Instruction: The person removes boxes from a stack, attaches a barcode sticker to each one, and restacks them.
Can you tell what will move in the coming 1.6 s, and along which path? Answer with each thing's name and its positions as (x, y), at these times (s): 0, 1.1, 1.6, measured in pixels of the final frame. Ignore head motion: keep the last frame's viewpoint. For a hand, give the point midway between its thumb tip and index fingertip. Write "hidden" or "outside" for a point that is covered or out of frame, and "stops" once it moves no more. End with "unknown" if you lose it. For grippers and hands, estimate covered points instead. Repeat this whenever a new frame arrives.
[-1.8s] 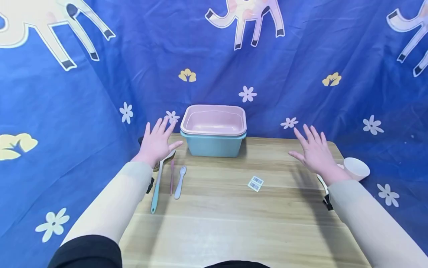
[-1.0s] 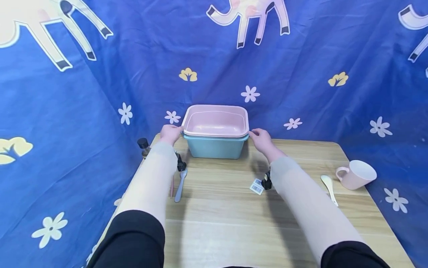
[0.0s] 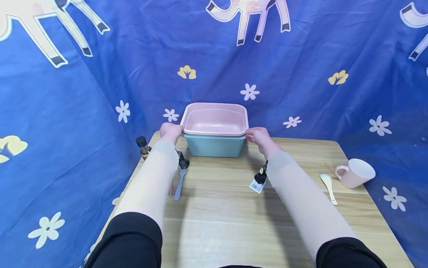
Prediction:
pink plastic basin: (215, 120) (226, 97) (269, 94)
left hand: (171, 128) (177, 100) (218, 95)
right hand: (235, 131) (254, 101) (300, 96)

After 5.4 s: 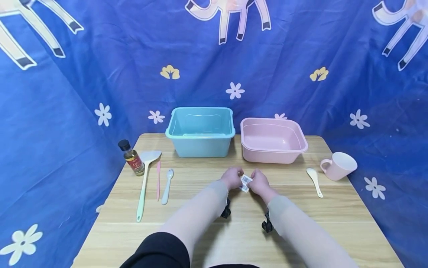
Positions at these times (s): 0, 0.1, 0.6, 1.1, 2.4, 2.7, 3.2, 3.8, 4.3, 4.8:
pale blue sticker backing sheet: (245, 182) (246, 181) (239, 165) (237, 163) (234, 165) (234, 166) (234, 167) (237, 166) stops
white barcode sticker: (247, 179) (246, 177) (241, 161) (239, 157) (233, 160) (233, 161) (234, 162) (241, 159) (244, 156) (245, 154)
white barcode sticker: (244, 188) (244, 186) (238, 170) (236, 168) (235, 170) (234, 171) (234, 172) (238, 171) (236, 169) (234, 169)
left hand: (231, 181) (231, 181) (224, 168) (220, 164) (223, 164) (223, 165) (222, 166) (221, 167) (220, 166) (217, 165)
right hand: (239, 183) (238, 181) (231, 165) (229, 161) (224, 163) (224, 164) (226, 164) (235, 159) (239, 156) (242, 155)

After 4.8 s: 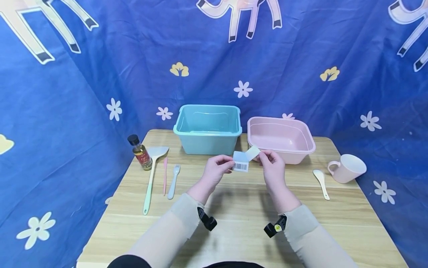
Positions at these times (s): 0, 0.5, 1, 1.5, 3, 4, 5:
pale blue sticker backing sheet: (241, 162) (240, 160) (239, 169) (239, 183) (234, 184) stops
white barcode sticker: (252, 153) (255, 151) (256, 154) (250, 160) (246, 162) (242, 161) (219, 165)
white barcode sticker: (241, 167) (240, 166) (240, 174) (240, 187) (235, 187) stops
left hand: (223, 162) (223, 161) (224, 170) (224, 183) (234, 159) (225, 164) (204, 167)
right hand: (249, 153) (252, 152) (254, 154) (247, 160) (239, 162) (239, 160) (214, 167)

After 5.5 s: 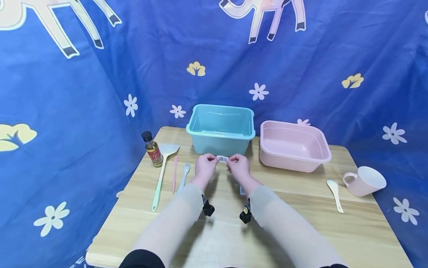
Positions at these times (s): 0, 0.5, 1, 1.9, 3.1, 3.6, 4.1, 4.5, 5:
white barcode sticker: (223, 159) (220, 153) (220, 150) stops
left hand: (207, 160) (206, 154) (206, 151) (206, 149) (207, 149) stops
right hand: (216, 162) (212, 156) (213, 152) (212, 151) stops

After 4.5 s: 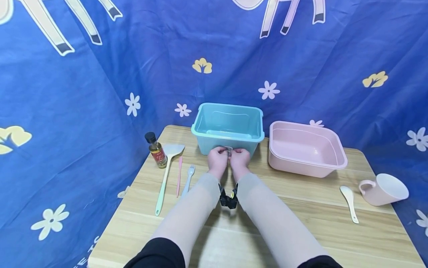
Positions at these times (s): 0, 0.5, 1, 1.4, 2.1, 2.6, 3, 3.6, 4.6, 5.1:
pale blue sticker backing sheet: hidden hidden hidden hidden hidden hidden (253, 192) (253, 195) (269, 189) (268, 187)
white barcode sticker: hidden hidden hidden hidden hidden hidden (253, 197) (254, 199) (270, 196) (269, 194)
left hand: (217, 151) (216, 151) (212, 152) (213, 152) (214, 152) (212, 155) (217, 170) (237, 195) (250, 190) (250, 189)
right hand: (220, 151) (221, 151) (220, 151) (218, 150) (219, 150) (219, 152) (239, 165) (248, 191) (259, 187) (258, 185)

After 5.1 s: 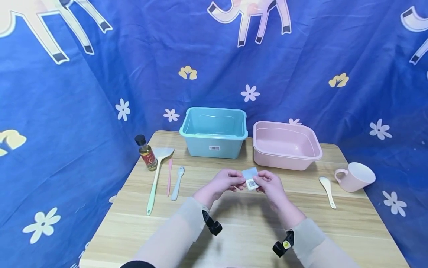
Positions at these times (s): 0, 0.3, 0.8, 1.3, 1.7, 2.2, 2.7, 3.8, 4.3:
pale blue sticker backing sheet: (251, 178) (249, 177) (242, 175) (241, 176) (242, 178) (242, 178) (243, 175) (238, 177) (238, 176)
white barcode sticker: (252, 184) (250, 182) (244, 181) (243, 182) (244, 185) (244, 185) (247, 182) (251, 184) (251, 184)
left hand: (235, 181) (234, 180) (233, 179) (232, 180) (232, 181) (233, 182) (230, 181) (222, 180) (222, 180)
right hand: (243, 178) (245, 174) (235, 182) (234, 181) (235, 182) (235, 183) (239, 182) (246, 187) (248, 189)

